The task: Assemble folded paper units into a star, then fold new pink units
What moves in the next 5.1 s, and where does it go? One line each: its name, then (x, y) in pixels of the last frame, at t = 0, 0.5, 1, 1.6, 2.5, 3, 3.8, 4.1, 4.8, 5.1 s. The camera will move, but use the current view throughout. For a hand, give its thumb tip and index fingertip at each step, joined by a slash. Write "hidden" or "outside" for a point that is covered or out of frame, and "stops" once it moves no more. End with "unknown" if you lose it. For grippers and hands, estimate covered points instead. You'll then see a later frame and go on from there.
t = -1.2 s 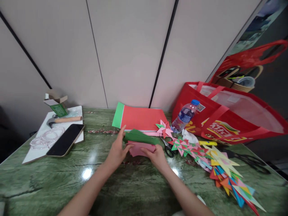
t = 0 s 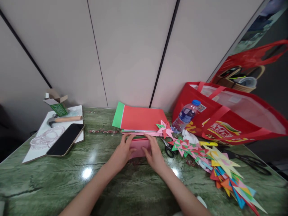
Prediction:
stack of pink, red and green paper squares: (139, 148) (138, 147) (137, 145) (137, 163) (132, 161) (130, 160) (130, 160) (130, 160) (133, 164) (135, 175)
left hand: (133, 148)/(137, 136) (127, 148)/(134, 139) (124, 148)/(133, 135) (130, 159)/(132, 148) (144, 163)/(150, 152) (138, 156)/(143, 145) (122, 143)/(122, 143) (123, 143)/(122, 143) (120, 145)/(121, 146) (119, 146)/(120, 146)
right hand: (145, 148)/(143, 135) (148, 149)/(143, 139) (149, 149)/(142, 139) (145, 162)/(141, 148) (129, 168)/(125, 152) (128, 171)/(126, 153) (132, 186)/(130, 155) (133, 187)/(129, 153) (134, 168)/(129, 158) unknown

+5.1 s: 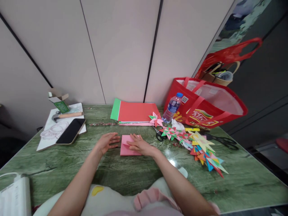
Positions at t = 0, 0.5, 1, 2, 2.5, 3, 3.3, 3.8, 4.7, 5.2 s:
pink square paper sheet: hidden hidden (129, 145) (126, 136) (129, 141) (130, 142) (130, 140) (132, 136) (132, 140) (132, 140)
left hand: (117, 133)/(117, 134) (117, 134)/(118, 134) (117, 133)/(118, 133) (119, 130)/(126, 127) (129, 139)/(128, 136) (128, 137)/(129, 138) (128, 135)/(129, 135) (129, 131)/(130, 130) (128, 135)/(129, 134) (127, 135)/(129, 133)

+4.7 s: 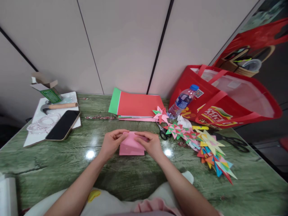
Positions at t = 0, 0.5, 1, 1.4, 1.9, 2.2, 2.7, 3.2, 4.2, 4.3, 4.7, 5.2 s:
left hand: (128, 135)/(129, 133) (127, 136)/(129, 132) (127, 136)/(128, 133) (127, 136)/(127, 134) (128, 137)/(128, 134) (128, 136)/(128, 134) (128, 137)/(128, 134) (130, 138)/(129, 135) (133, 141)/(132, 140) (133, 141)/(131, 140) (132, 141)/(132, 139) (132, 142)/(133, 136)
right hand: (135, 138)/(134, 134) (136, 139)/(135, 136) (136, 139)/(136, 136) (136, 138)/(137, 136) (136, 138)/(136, 137) (136, 139)/(136, 137) (136, 139)/(136, 137) (136, 138)/(136, 140) (139, 136)/(139, 137) stops

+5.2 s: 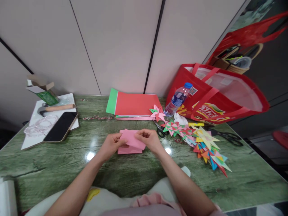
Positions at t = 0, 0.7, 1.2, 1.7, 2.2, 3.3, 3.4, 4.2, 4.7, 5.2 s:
pink square paper sheet: (132, 139) (133, 141) (133, 135) (132, 135) (130, 134) (130, 134) (130, 133) (129, 135) (130, 134) (130, 132)
left hand: (129, 141)/(131, 135) (129, 143)/(132, 137) (128, 139)/(129, 132) (128, 139)/(128, 131) (126, 137)/(126, 129) (126, 138)/(127, 130) (125, 137)/(125, 129) (127, 141)/(127, 130) (124, 140)/(126, 129) (124, 138)/(127, 127)
right hand: (135, 136)/(136, 137) (134, 136)/(136, 134) (131, 142)/(135, 129) (132, 140)/(136, 134) (133, 139)/(135, 134) (135, 139)/(137, 128) (136, 139)/(138, 128) (132, 143)/(136, 129) (134, 141)/(136, 130) (139, 137)/(140, 126)

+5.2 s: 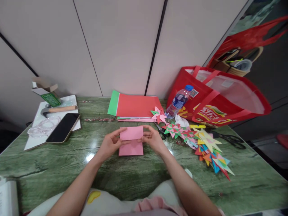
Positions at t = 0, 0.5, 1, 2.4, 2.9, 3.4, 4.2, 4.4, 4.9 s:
pink square paper sheet: (132, 133) (132, 132) (130, 131) (133, 133) (133, 141) (132, 140) (131, 132) (129, 130) (131, 133)
left hand: (126, 140)/(129, 128) (126, 136)/(126, 125) (126, 136)/(127, 129) (132, 142)/(133, 136) (131, 141)/(131, 145) (128, 135)/(134, 142) (122, 132)/(127, 134) (122, 132)/(125, 134) (127, 136)/(128, 133)
right hand: (141, 138)/(142, 128) (141, 135)/(143, 126) (147, 132)/(145, 126) (136, 140)/(132, 136) (137, 138)/(136, 131) (138, 137)/(137, 137) (135, 143)/(134, 143) (135, 143)/(134, 142) (131, 148)/(131, 142)

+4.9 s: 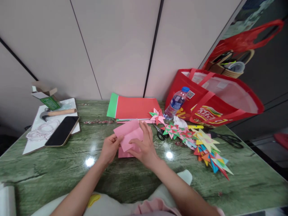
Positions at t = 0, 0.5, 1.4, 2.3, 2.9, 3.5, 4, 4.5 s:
pink square paper sheet: (130, 134) (131, 136) (135, 137) (134, 137) (134, 137) (131, 140) (131, 140) (131, 136)
left hand: (126, 137)/(127, 134) (129, 139)/(132, 137) (131, 143)/(133, 139) (131, 143)/(133, 141) (131, 144)/(133, 142) (131, 152)/(134, 149) (133, 151)/(136, 151) (133, 146)/(136, 142)
right hand: (130, 149)/(131, 144) (132, 144)/(131, 146) (135, 140)/(135, 140) (133, 143)/(135, 140) (133, 143)/(135, 140) (133, 147)/(134, 143) (133, 147)/(134, 143) (135, 143)/(135, 139)

